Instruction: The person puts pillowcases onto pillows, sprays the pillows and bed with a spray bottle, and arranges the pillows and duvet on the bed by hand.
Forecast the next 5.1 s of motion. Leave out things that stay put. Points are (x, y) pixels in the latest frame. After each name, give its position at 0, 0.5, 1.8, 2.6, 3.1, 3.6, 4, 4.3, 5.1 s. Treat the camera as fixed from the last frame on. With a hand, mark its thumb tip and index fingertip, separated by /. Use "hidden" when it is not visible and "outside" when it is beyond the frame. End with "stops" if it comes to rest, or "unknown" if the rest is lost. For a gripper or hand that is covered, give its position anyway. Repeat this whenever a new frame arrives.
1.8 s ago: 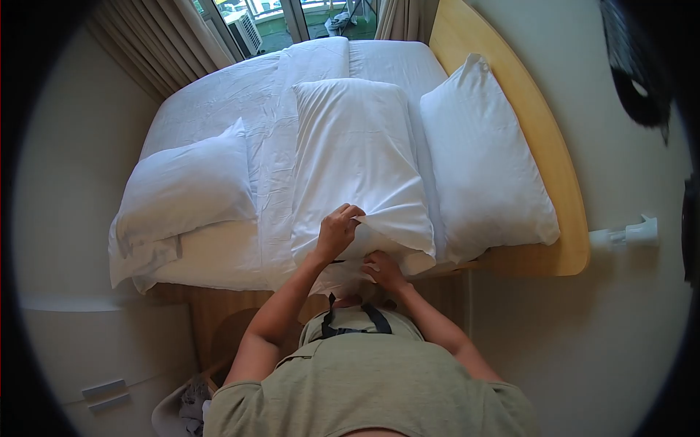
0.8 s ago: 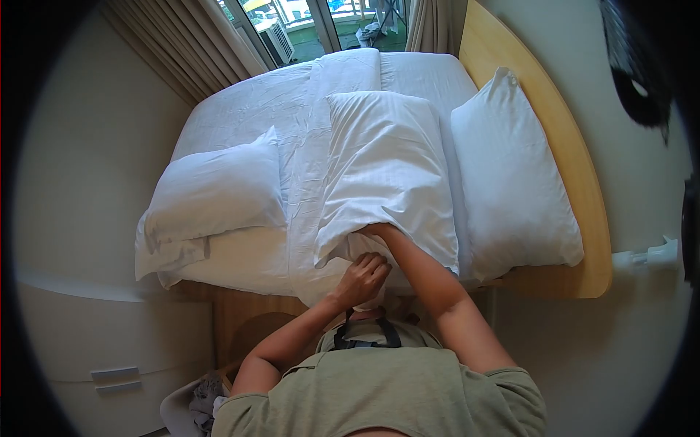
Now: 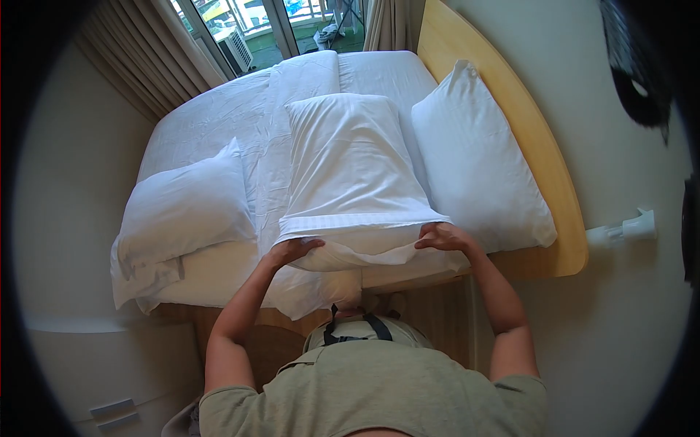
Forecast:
white pillow: (353, 175) (350, 170) (275, 125) (236, 168) (210, 203) (319, 275) (342, 189) (337, 202) (347, 230)
left hand: (319, 241)/(317, 226) (300, 225)/(302, 214) unknown
right hand: (417, 243)/(424, 238) (431, 222)/(428, 209) (390, 249)/(388, 256) unknown

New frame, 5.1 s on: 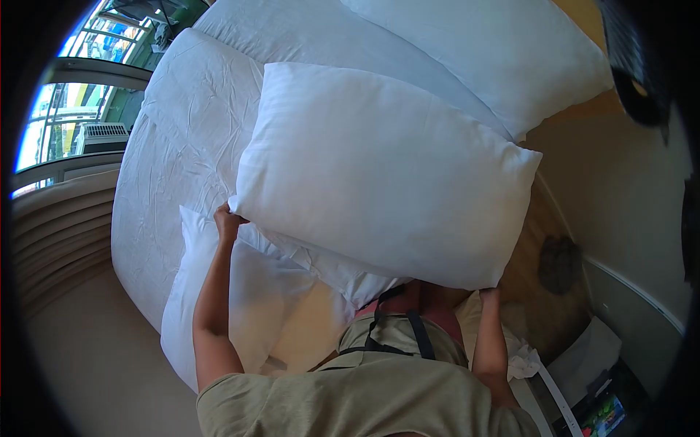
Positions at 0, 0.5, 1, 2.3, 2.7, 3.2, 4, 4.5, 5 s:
white pillow: (383, 175) (383, 173) (403, 138) (428, 30) (441, 26) (431, 31) (428, 22) (426, 29) (426, 29)
left hand: (243, 206)/(244, 203) (228, 158)/(248, 168) (239, 121)/(246, 115) outside outside (313, 27)/(299, 40) (386, 61)/(373, 66) (352, 171)/(332, 163) (441, 181)/(418, 159)
right hand: (489, 261)/(482, 263) (518, 240)/(506, 236) (510, 263)/(516, 239) (564, 169)/(568, 159) (599, 99)/(601, 97) (576, 10)/(581, 7) outside outside (635, 201)/(640, 192)

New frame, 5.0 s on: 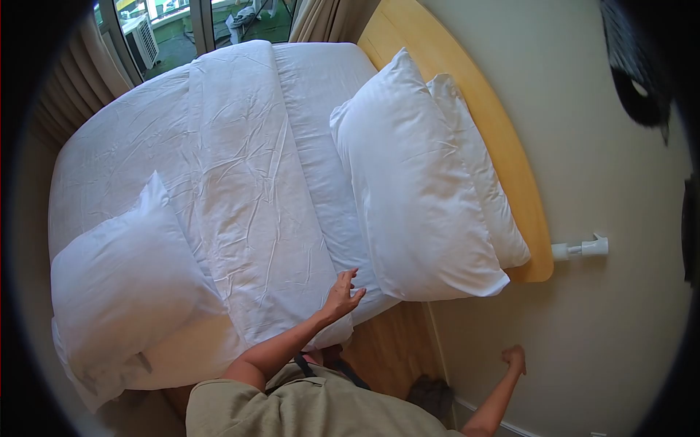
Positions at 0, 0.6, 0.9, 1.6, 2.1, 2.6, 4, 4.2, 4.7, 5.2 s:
white pillow: (413, 191) (428, 208) (426, 211) (419, 190) (413, 186) (422, 178) (455, 203) (455, 203) (455, 203) (419, 217)
white pillow: (479, 175) (479, 175) (479, 175) (479, 175) (479, 175) (479, 175) (462, 186) (470, 196) (481, 185) (479, 173)
white spray bottle: (580, 249) (580, 249) (580, 249) (580, 249) (580, 249) (580, 249) (580, 249) (580, 249) (583, 252) (602, 290)
left hand: (361, 285)/(353, 264) (430, 291)/(412, 276) (425, 300)/(418, 299) (348, 187)/(363, 186) (336, 125)/(337, 122) (403, 79)/(404, 74) (462, 76)/(455, 67) (498, 123)/(499, 115) (515, 280)/(523, 259) (497, 302)/(499, 288)
right hand: (510, 342)/(518, 336) (514, 275)/(510, 277) (515, 272)/(510, 265) (510, 267)/(503, 261) (510, 269)/(505, 270) (508, 260)/(499, 258) (523, 260)/(517, 264) (519, 261)/(513, 268) (588, 255)/(597, 258) (612, 289)/(615, 285)

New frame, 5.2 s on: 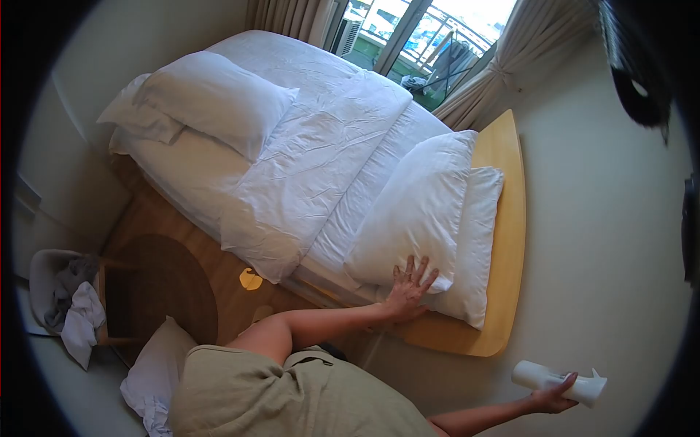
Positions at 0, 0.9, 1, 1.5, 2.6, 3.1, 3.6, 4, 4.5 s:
white pillow: (413, 213) (431, 217) stops
white pillow: (217, 101) (217, 101) (217, 101) (217, 101) (265, 46) (346, 20) (359, 91) stops
white pillow: (142, 115) (142, 115) (142, 115) (142, 115) (142, 115) (142, 115) (142, 115) (142, 115) (141, 96)
white spray bottle: (559, 383) (208, 141) (205, 127) (175, 93) (180, 101) (225, 129) (207, 163) (164, 102) (128, 95)
left hand: (429, 303)/(439, 274) (158, 199)/(163, 189) (144, 181)/(148, 172) (143, 82)/(139, 84) outside outside (269, 95)/(273, 96) (145, 130)/(147, 136) (133, 100)/(138, 103)
right hand: (575, 368)/(580, 378) (194, 113)/(208, 103) (193, 102)/(203, 97) (170, 74)/(175, 74) (179, 79)/(187, 79) (222, 106)/(233, 107) (213, 140)/(224, 141) (155, 90)/(161, 88) (122, 84)/(125, 83)

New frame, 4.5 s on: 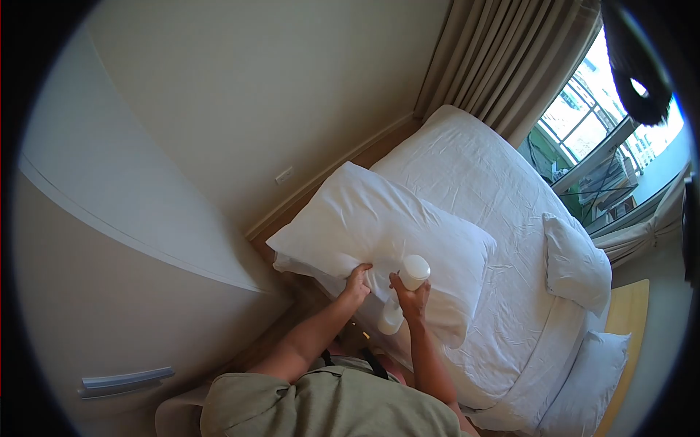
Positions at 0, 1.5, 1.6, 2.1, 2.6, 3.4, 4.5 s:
white pillow: (381, 246) (265, 102) (268, 97) (304, 93) (392, 95) (522, 140) (518, 178)
white spray bottle: (404, 293) (345, 163) (365, 147) (423, 86) (448, 94) (471, 68) (495, 112)
left hand: (370, 257)/(374, 257) (234, 52)/(236, 48) (238, 49)/(242, 47) (376, 56)/(373, 61) (418, 72)/(422, 74) (508, 70)/(514, 77) (507, 91)/(514, 91)
right hand: (394, 274)/(399, 270) (339, 146)/(344, 141) (358, 131)/(364, 129) (415, 87)/(419, 80) (439, 91)/(448, 90) (485, 65)/(495, 71) (503, 116)/(501, 118)

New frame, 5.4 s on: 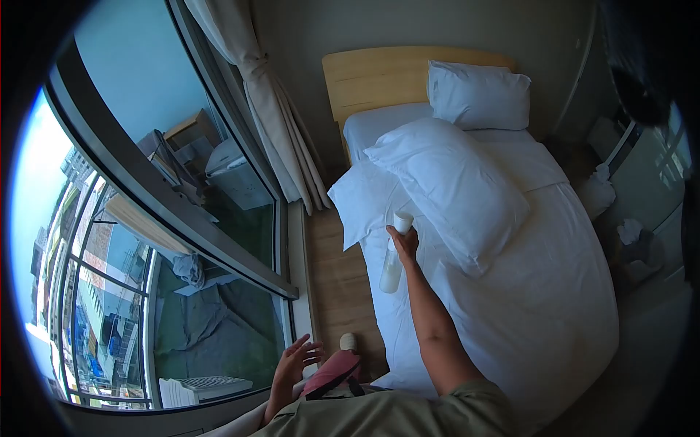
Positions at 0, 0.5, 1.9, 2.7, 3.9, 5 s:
white pillow: (454, 188) (454, 188) (361, 71) (375, 70) stops
white spray bottle: (395, 251) (419, 209) (470, 162) (364, 179) (486, 151) (425, 120)
white duvet: (520, 257) (520, 257) (520, 257) (520, 257) (487, 181) (466, 148)
left hand: (307, 341)/(307, 333) (369, 187)/(365, 183) (329, 59)/(327, 57) (371, 127)/(378, 118) (389, 221)/(399, 223) (369, 177)/(379, 178)
right hand: (390, 225)/(397, 226) (421, 190)/(428, 189) (476, 147)/(477, 150) (368, 173)/(373, 175) (481, 143)/(491, 144) (426, 114)/(430, 115)

